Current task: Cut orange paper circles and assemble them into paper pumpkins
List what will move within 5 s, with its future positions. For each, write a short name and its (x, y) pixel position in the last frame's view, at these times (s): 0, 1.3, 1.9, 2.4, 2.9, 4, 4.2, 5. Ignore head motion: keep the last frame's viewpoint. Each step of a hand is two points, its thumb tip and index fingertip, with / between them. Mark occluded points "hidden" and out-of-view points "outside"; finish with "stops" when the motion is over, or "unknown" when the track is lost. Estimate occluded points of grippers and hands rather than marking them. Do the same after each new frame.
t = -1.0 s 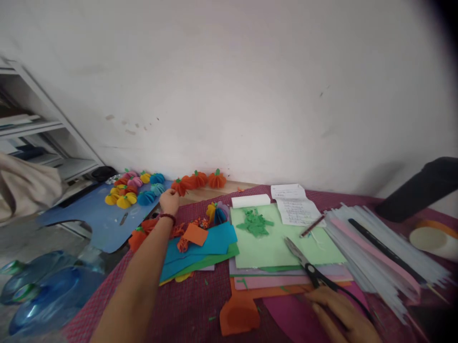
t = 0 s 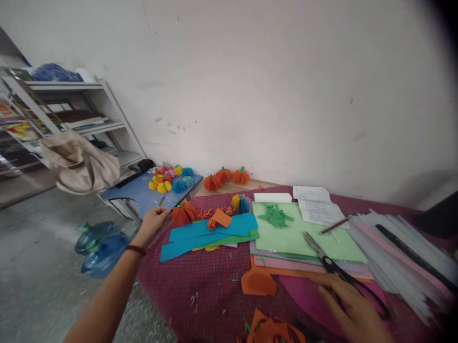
orange paper pumpkin: (184, 213) (222, 175) (230, 183) stops
multicolored paper pumpkin: (240, 204) (240, 204) (240, 204) (240, 204) (243, 185) (260, 176) (260, 178) (261, 180)
left hand: (170, 211)/(169, 215) (219, 181)/(218, 186) (218, 189)/(219, 188) (232, 206)/(231, 209) (239, 188)/(236, 193) (256, 178)/(255, 180) (258, 180)/(256, 181) (257, 236)/(256, 240)
right hand: (320, 289)/(312, 280) (321, 284)/(311, 279) (320, 284)/(311, 283) (316, 287)/(305, 284) (320, 285)/(307, 282) (321, 287)/(309, 287) (320, 287)/(310, 288) (310, 290)/(301, 287)

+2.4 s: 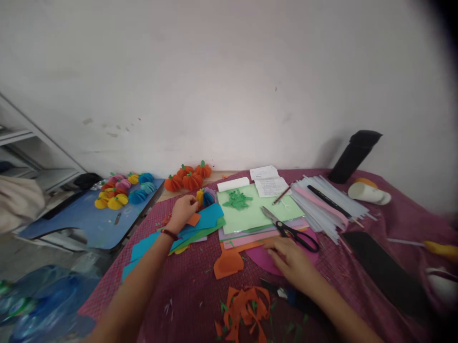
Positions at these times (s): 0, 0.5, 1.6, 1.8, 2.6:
multicolored paper pumpkin: (205, 198) (204, 180) (220, 168) stops
left hand: (196, 203)/(196, 206) (200, 183)/(199, 189) (217, 170)/(217, 172) (220, 172)/(218, 173) (220, 224)/(220, 228)

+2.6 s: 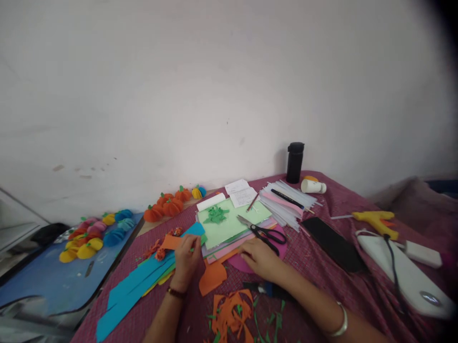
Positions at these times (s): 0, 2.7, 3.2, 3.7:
left hand: (199, 237)/(200, 242) (196, 247)/(207, 250) (198, 247)/(206, 252) (205, 255)/(212, 256)
right hand: (243, 254)/(239, 256) (243, 263)/(240, 268) (243, 264)/(239, 269) (238, 266)/(234, 271)

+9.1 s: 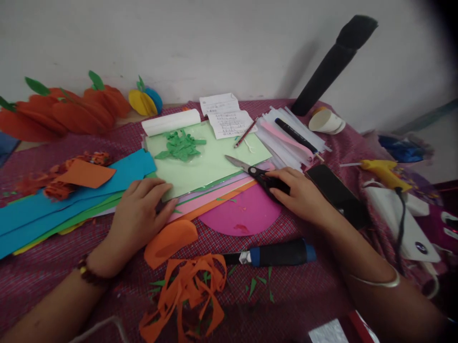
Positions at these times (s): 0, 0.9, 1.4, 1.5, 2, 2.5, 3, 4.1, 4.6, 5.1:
rounded orange paper cutout: (171, 241) (199, 227) (241, 234) (251, 224) (248, 219) (244, 225) (247, 217) (252, 204) (250, 182) (212, 200)
small folded orange paper piece: hidden hidden (167, 250) (167, 250) (186, 241) (208, 231) (185, 231) (206, 226) stops
left hand: (174, 201)/(174, 189) (177, 247)/(194, 243) (165, 219)/(174, 201) (163, 216)/(160, 212) unknown
right hand: (272, 188)/(262, 176) (272, 199)/(265, 173) (247, 238)/(237, 227) (254, 224)/(244, 212) (253, 219)/(249, 208) (252, 219)/(250, 219) (254, 216)/(249, 208) (256, 201)/(250, 192) (254, 201)/(249, 178) (217, 225)/(213, 206)

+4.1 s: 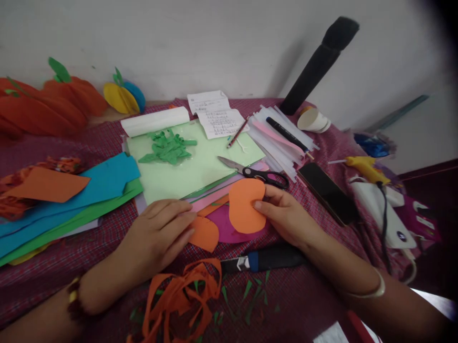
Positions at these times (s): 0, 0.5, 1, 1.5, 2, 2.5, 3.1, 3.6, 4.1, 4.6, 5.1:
multicolored paper pumpkin: (124, 97) (124, 97) (124, 97) (124, 97) (124, 97) (124, 97) (124, 97) (124, 97) (124, 97) (117, 96) (61, 116)
rounded orange paper cutout: (247, 206) (244, 184) (205, 205) (205, 194) stops
left hand: (188, 229)/(197, 219) (185, 238)/(187, 225) (202, 233)/(203, 223) (126, 99)/(127, 114) (103, 60)/(103, 76) (119, 134)/(116, 135) (128, 108)/(128, 109) (128, 123)/(129, 116) outside outside outside
right hand: (253, 204)/(246, 194) (253, 206)/(245, 181) (213, 237)/(208, 214) (255, 106)/(249, 110) (230, 105)/(227, 105) (233, 102)/(231, 102) (243, 100)/(243, 101) (248, 89)/(246, 88) (135, 85)/(134, 83) (126, 94)/(131, 99) (83, 122)/(91, 133)

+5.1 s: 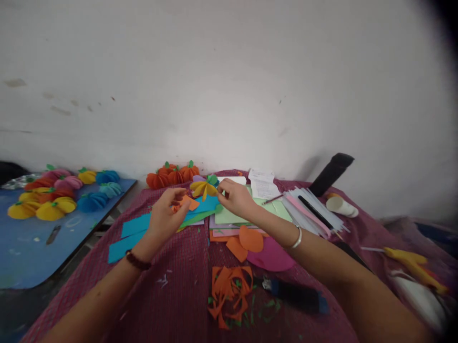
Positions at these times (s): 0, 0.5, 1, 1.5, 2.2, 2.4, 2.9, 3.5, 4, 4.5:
orange paper pumpkin: (190, 172) (190, 172) (190, 172) (190, 172) (190, 172) (190, 172) (190, 172) (190, 172) (190, 167) (185, 283)
orange paper pumpkin: (157, 180) (157, 180) (157, 180) (157, 180) (157, 180) (157, 180) (157, 180) (157, 180) (152, 167) (128, 310)
multicolored paper pumpkin: (205, 187) (177, 259) (167, 272) (160, 241) stops
maroon checked tablecloth: (236, 262) (236, 262) (236, 262) (236, 262) (237, 309) (232, 297) (226, 289) (224, 261) stops
left hand: (188, 201)/(187, 192) (166, 269)/(169, 272) (154, 288)/(161, 282) (88, 274)/(91, 263) (89, 233)/(77, 241) (105, 212)/(95, 219) (122, 211)/(114, 218) (157, 176)/(151, 182) (146, 170)/(145, 178) (106, 320)/(105, 334)
right hand: (220, 193)/(220, 196) (214, 262)/(210, 262) (187, 277)/(182, 268) (184, 278)/(182, 272) (197, 273)/(194, 272) (198, 267)/(195, 265) (196, 257)/(195, 257) (200, 175)/(199, 177) (196, 167)/(196, 171) (208, 273)/(219, 284)

